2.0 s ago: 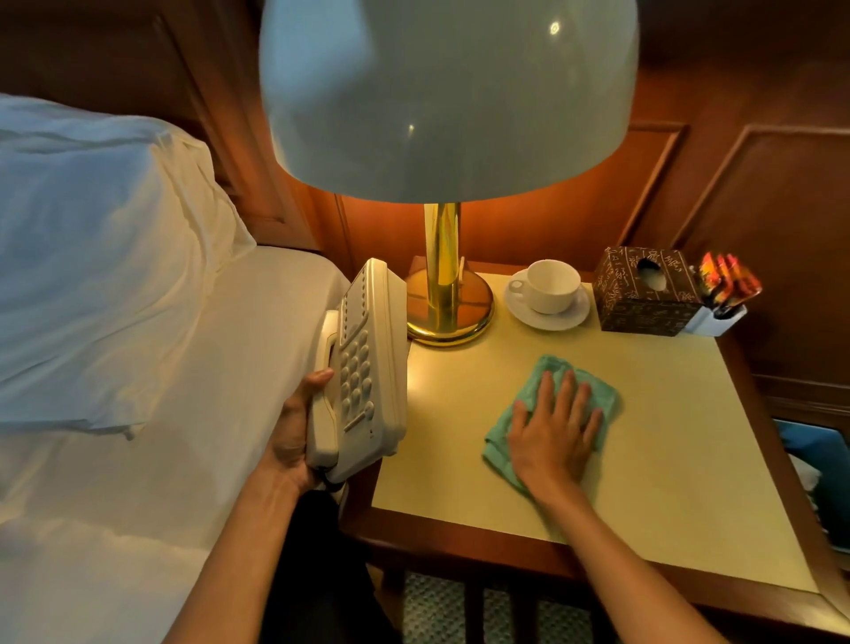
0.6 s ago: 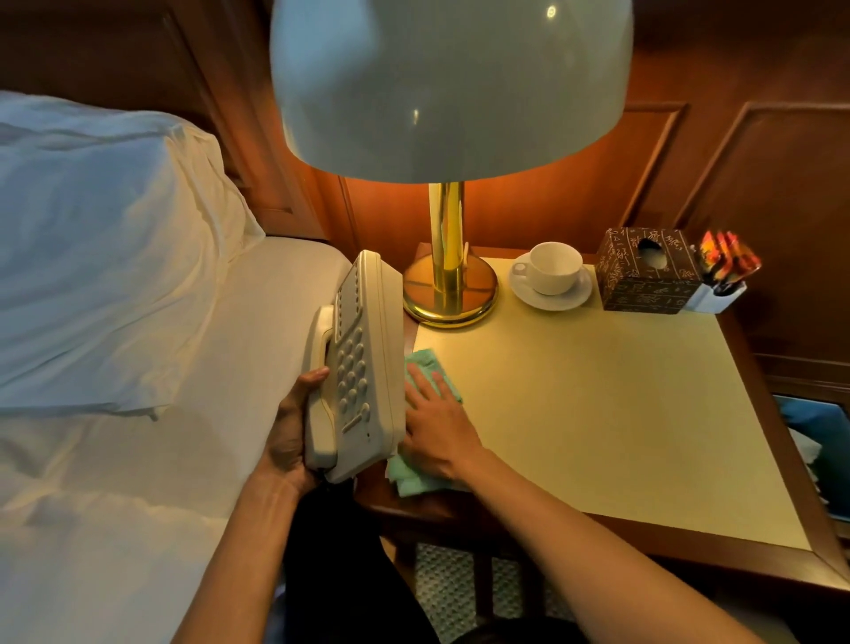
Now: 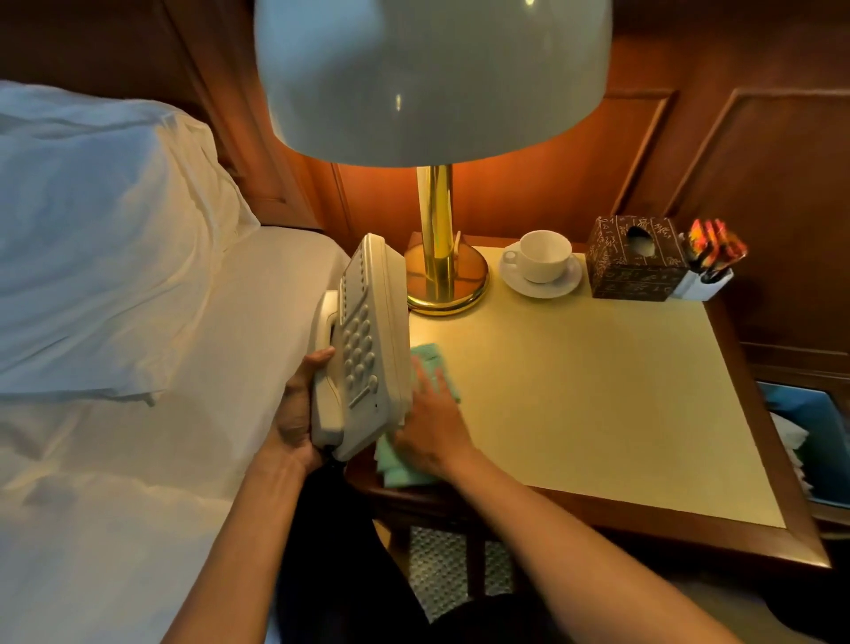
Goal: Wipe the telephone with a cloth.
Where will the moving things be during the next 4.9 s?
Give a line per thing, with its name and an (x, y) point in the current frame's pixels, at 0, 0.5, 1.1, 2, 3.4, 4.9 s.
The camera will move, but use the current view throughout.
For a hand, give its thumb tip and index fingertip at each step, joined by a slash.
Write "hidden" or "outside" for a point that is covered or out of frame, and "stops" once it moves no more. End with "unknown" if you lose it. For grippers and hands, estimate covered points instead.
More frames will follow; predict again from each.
cream corded telephone: (364, 349) (386, 356) (417, 385) (424, 394) (413, 391) (413, 391)
teal cleaning cloth: (416, 416) (527, 433) (535, 427) (535, 431) (538, 450) (627, 353)
left hand: (332, 353)/(371, 347) (362, 354)/(386, 347) (403, 369)/(388, 377) (407, 376)/(389, 386) (465, 398)/(467, 384) (476, 357)/(469, 323)
right hand: (387, 412)/(384, 375) (497, 423)/(498, 381) (507, 411)/(518, 371) (505, 418)/(514, 376) (509, 490)/(517, 485) (586, 333)/(628, 319)

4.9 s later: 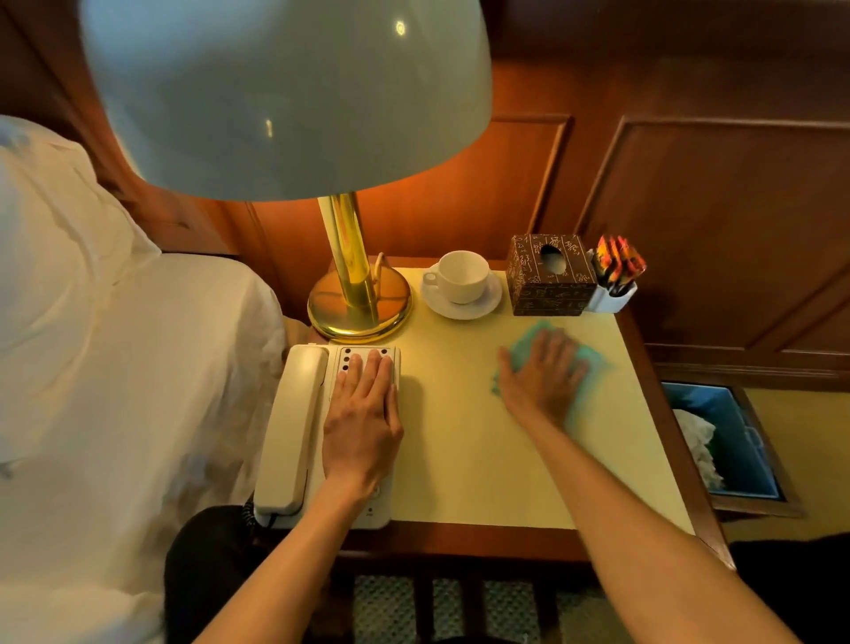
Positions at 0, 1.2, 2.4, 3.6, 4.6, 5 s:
teal cleaning cloth: (547, 369) (659, 450) (500, 383) (534, 385) (535, 393) (575, 386)
left hand: (393, 389)/(385, 353) (392, 390)/(385, 354) (394, 391)/(387, 353) (465, 318)/(464, 314) (548, 290)/(561, 258) (437, 353)/(436, 336)
right hand: (507, 353)/(547, 335) (624, 425)/(662, 400) (469, 368)/(501, 340) (501, 373)/(522, 345) (503, 387)/(511, 351) (544, 366)/(576, 344)

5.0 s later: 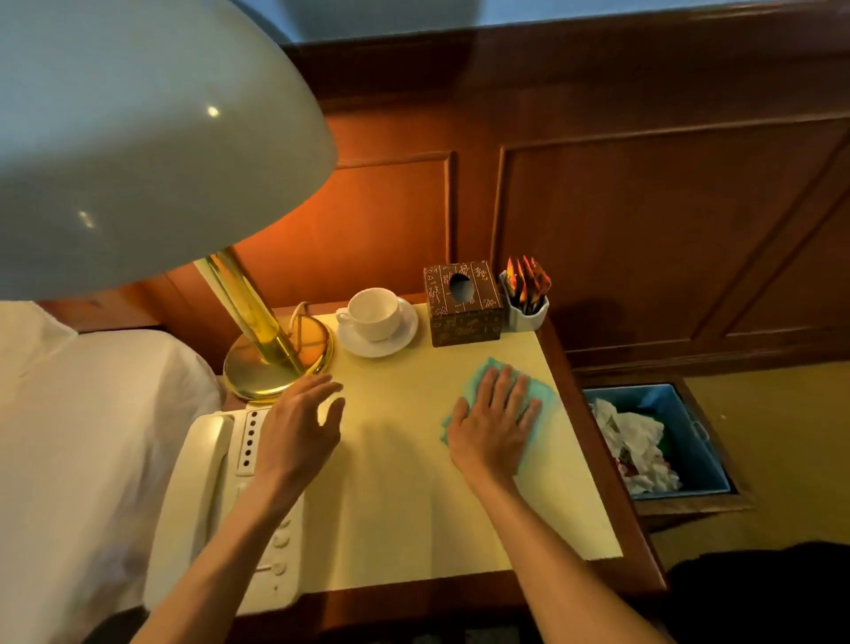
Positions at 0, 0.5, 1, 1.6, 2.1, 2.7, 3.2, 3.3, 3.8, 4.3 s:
cream corded telephone: (228, 507) (228, 507) (228, 507) (228, 507) (231, 507) (220, 458) (264, 484) (264, 489) (265, 493) (264, 497)
teal cleaning cloth: (497, 414) (553, 517) (360, 460) (364, 496) (459, 510) (318, 567) (510, 470) (510, 467) (416, 514) (482, 415)
left hand: (342, 405)/(342, 386) (318, 438)/(327, 402) (280, 460)/(273, 422) (302, 502)/(183, 443) (288, 496)/(179, 441) (236, 437)/(196, 404) (324, 477)/(223, 417) (327, 484)/(223, 421) (334, 487)/(223, 426) (333, 494)/(221, 428)
right hand: (462, 399)/(494, 370) (521, 527)/(514, 467) (325, 464)/(328, 415) (325, 505)/(330, 448) (419, 510)/(421, 455) (289, 587)/(265, 535) (479, 468)/(487, 415) (478, 462)/(489, 411) (374, 520)/(381, 461) (449, 408)/(456, 370)

